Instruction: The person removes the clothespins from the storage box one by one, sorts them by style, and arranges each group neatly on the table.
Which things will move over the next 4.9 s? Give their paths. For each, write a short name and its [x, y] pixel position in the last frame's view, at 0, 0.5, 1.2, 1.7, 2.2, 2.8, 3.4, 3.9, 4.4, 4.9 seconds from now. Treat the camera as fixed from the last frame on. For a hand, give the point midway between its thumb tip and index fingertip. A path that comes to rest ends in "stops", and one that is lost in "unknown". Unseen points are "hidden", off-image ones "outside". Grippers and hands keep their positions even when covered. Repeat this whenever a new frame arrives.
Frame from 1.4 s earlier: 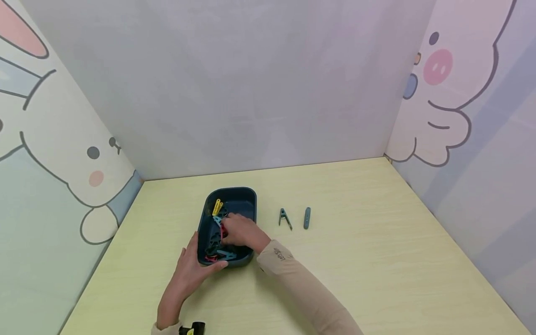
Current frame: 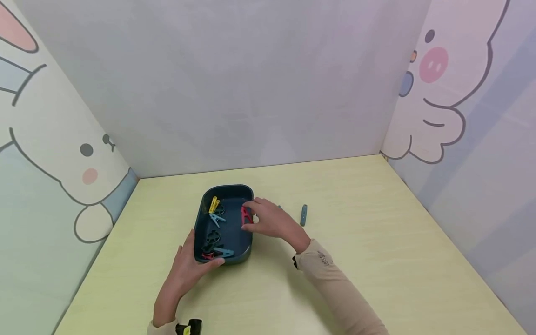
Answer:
red clothespin: [245, 216] [264, 223] [274, 234] [274, 238] [273, 238] [273, 241] hidden hidden hidden hidden
right hand: [242, 221] [261, 228] [271, 240] [273, 246] [273, 247] [265, 232] [238, 228] [223, 232] [220, 229] [218, 226]

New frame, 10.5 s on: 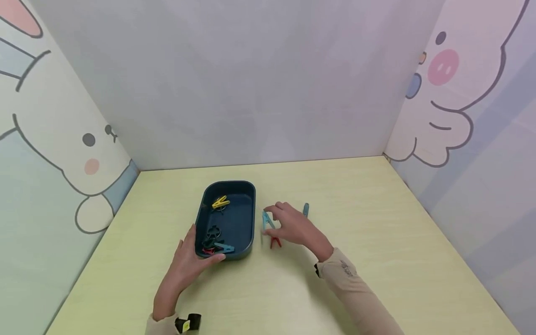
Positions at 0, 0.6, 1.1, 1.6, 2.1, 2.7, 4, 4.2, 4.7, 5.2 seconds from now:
light blue clothespin: [267, 221] [287, 229] [291, 235] [292, 236] [292, 236] hidden [292, 238] stops
right hand: [265, 225] [284, 234] [289, 240] [290, 242] [289, 241] [269, 225] [222, 204] [221, 205] stops

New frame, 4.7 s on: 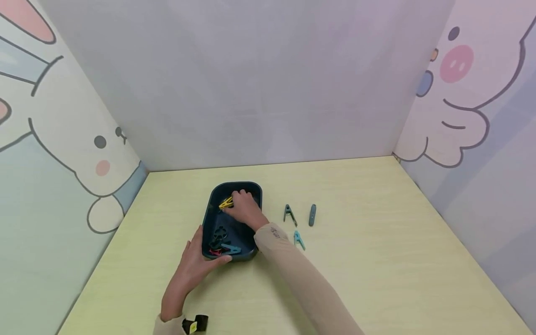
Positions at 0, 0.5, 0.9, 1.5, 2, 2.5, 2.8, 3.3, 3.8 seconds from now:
yellow clothespin: [226, 203] [225, 203] [224, 204] [222, 210] [221, 215] stops
right hand: [226, 206] [224, 207] [224, 208] [223, 210] [219, 216] [219, 217] stops

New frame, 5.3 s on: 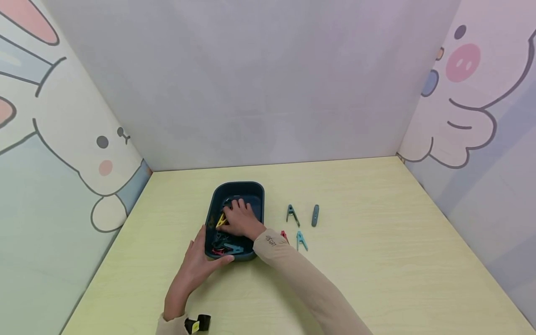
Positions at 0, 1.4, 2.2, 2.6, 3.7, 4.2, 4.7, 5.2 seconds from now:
yellow clothespin: [221, 221] [222, 221] [222, 222] [223, 223] [226, 219] [244, 217] [275, 219] [305, 226]
right hand: [218, 221] [219, 224] [220, 226] [222, 227] [223, 222] [241, 219] [272, 221] [305, 229]

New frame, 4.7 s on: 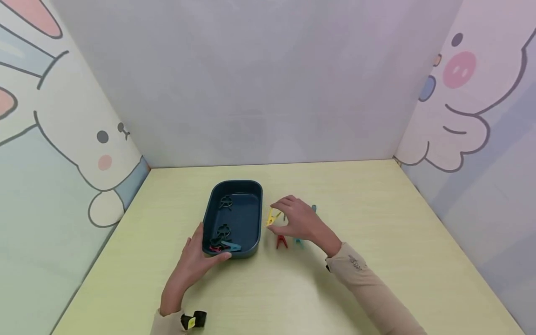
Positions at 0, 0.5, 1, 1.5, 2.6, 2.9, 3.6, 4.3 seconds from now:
yellow clothespin: [272, 218] [302, 225] [311, 235] [315, 239] stops
right hand: [270, 220] [301, 228] [311, 237] [315, 242] [296, 228] [273, 225] [231, 228] [225, 231]

